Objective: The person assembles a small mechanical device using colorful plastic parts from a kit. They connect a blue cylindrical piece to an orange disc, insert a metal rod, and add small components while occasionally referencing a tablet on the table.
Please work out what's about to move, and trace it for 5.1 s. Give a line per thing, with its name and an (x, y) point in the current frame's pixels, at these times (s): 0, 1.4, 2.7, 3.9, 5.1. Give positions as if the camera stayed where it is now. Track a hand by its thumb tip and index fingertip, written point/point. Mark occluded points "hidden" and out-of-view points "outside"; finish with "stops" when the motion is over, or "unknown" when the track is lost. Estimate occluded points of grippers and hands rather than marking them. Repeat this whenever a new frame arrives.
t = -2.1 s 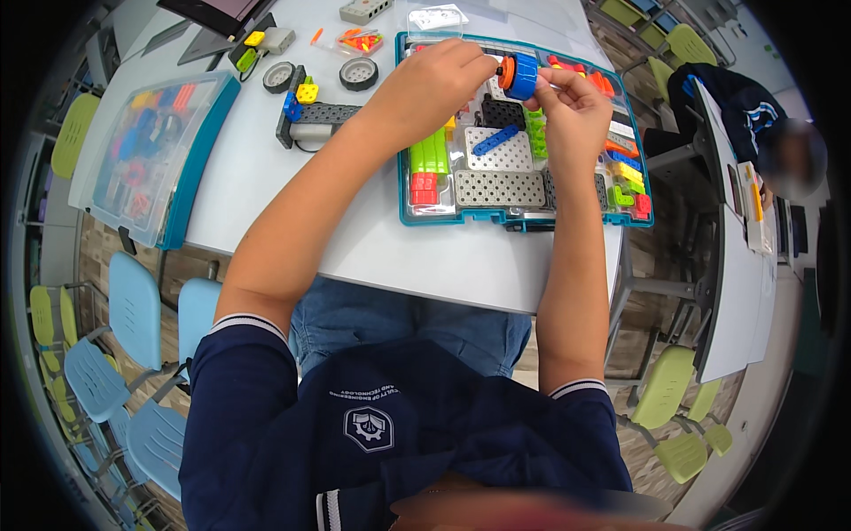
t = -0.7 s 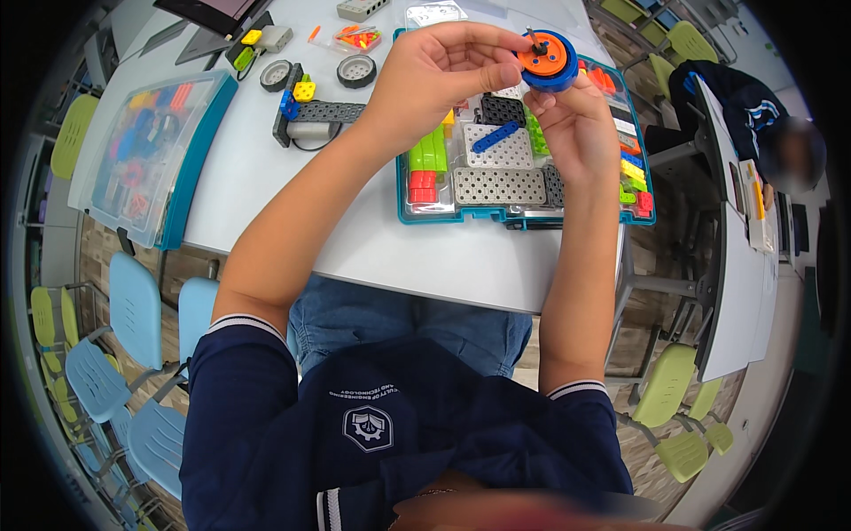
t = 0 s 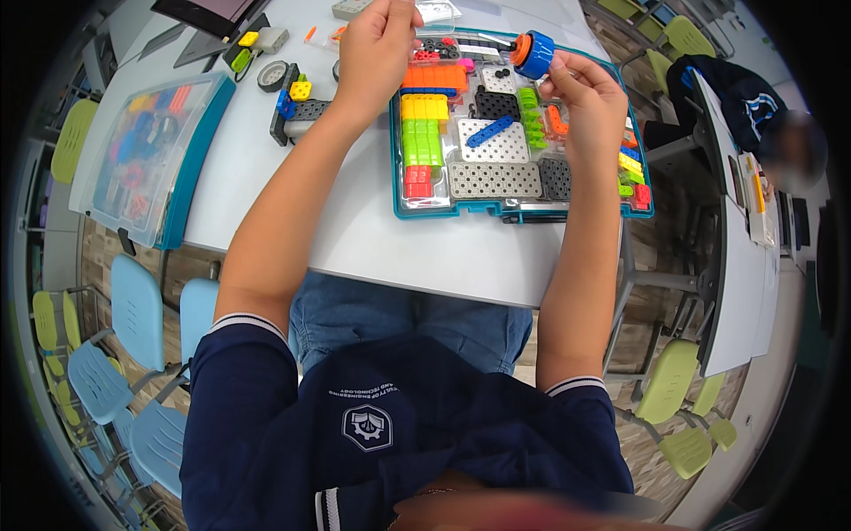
blue cylinder and orange disc on a metal rod: (532, 54) (457, 26) (466, 37) (506, 39) (500, 45)
left hand: (417, 14)/(411, 6) (474, 64)/outside (482, 71)/(456, 5) (451, 39)/(443, 29) (452, 47)/(426, 15)
right hand: (550, 57)/(546, 53) (486, 83)/(492, 83) (536, 52)/(530, 40) (553, 53)/(544, 39) (537, 52)/(537, 39)

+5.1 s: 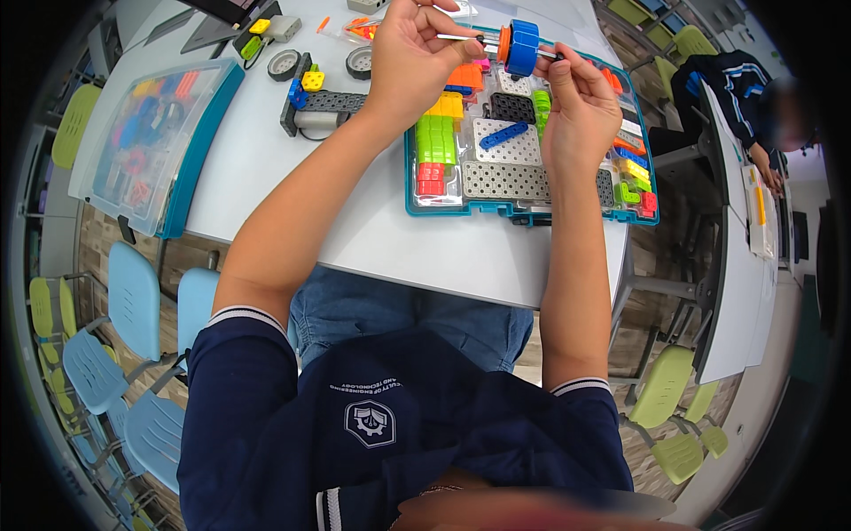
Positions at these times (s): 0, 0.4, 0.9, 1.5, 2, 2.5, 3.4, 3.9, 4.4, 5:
blue cylinder and orange disc on a metal rod: (519, 46) (519, 38) (522, 35) (524, 44) (518, 49) (517, 55) (507, 41) (500, 51) (499, 60) (502, 63)
small black shaft collar: (558, 57) (569, 51) (568, 48) (560, 56) (551, 60) (543, 65) (529, 49) (520, 61) hidden hidden
left hand: (470, 46)/(446, 12) (472, 34)/(443, 4) (473, 31)/outside (467, 40)/outside (466, 41)/outside (467, 44)/outside (460, 36)/outside (462, 40)/outside (461, 46)/(441, 8) (466, 52)/(450, 13)
right hand: (555, 56)/(556, 43) (556, 56)/(566, 34) (552, 58)/(567, 33) (546, 60)/(560, 47) (537, 64)/(549, 50) (529, 68)/(540, 54) (532, 62)/(539, 50) (527, 74)/(531, 72) (522, 75)/(516, 71) (521, 75)/(514, 70)

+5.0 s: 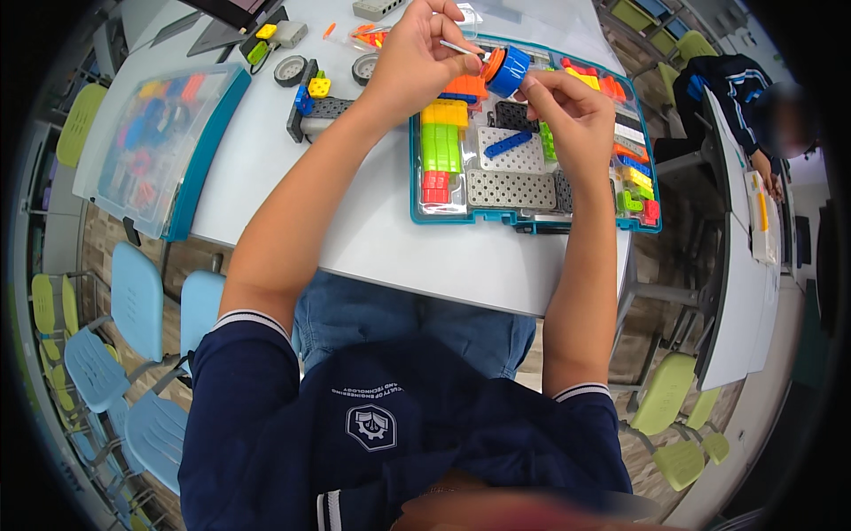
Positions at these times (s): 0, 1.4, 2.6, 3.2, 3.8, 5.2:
blue cylinder and orange disc on a metal rod: (507, 72) (528, 58) (508, 63) (519, 53) (516, 58) (517, 66)
small black shaft collar: hidden (529, 69) (510, 73) hidden hidden hidden
left hand: (471, 60)/(455, 20) (511, 80)/(510, 22) (490, 77)/(488, 47) (506, 55)/(500, 43) (510, 61)/(499, 42) (534, 134)/outside
right hand: (525, 83)/(519, 79) (525, 75)/(532, 42) (508, 82)/(515, 53) (525, 62)/(520, 49) (524, 62)/(518, 49) (537, 76)/(511, 41)

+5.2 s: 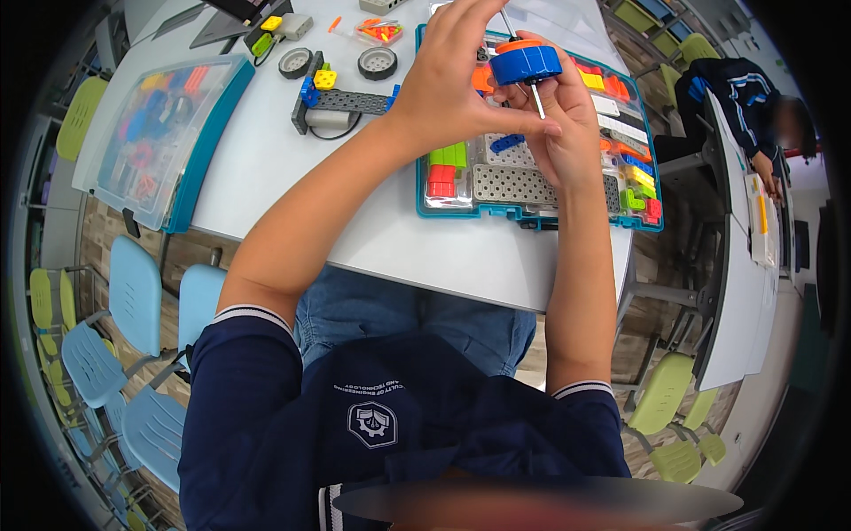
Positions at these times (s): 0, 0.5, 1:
right hand: (545, 73)/(519, 38) (575, 72)/(514, 44) (566, 72)/(508, 57)

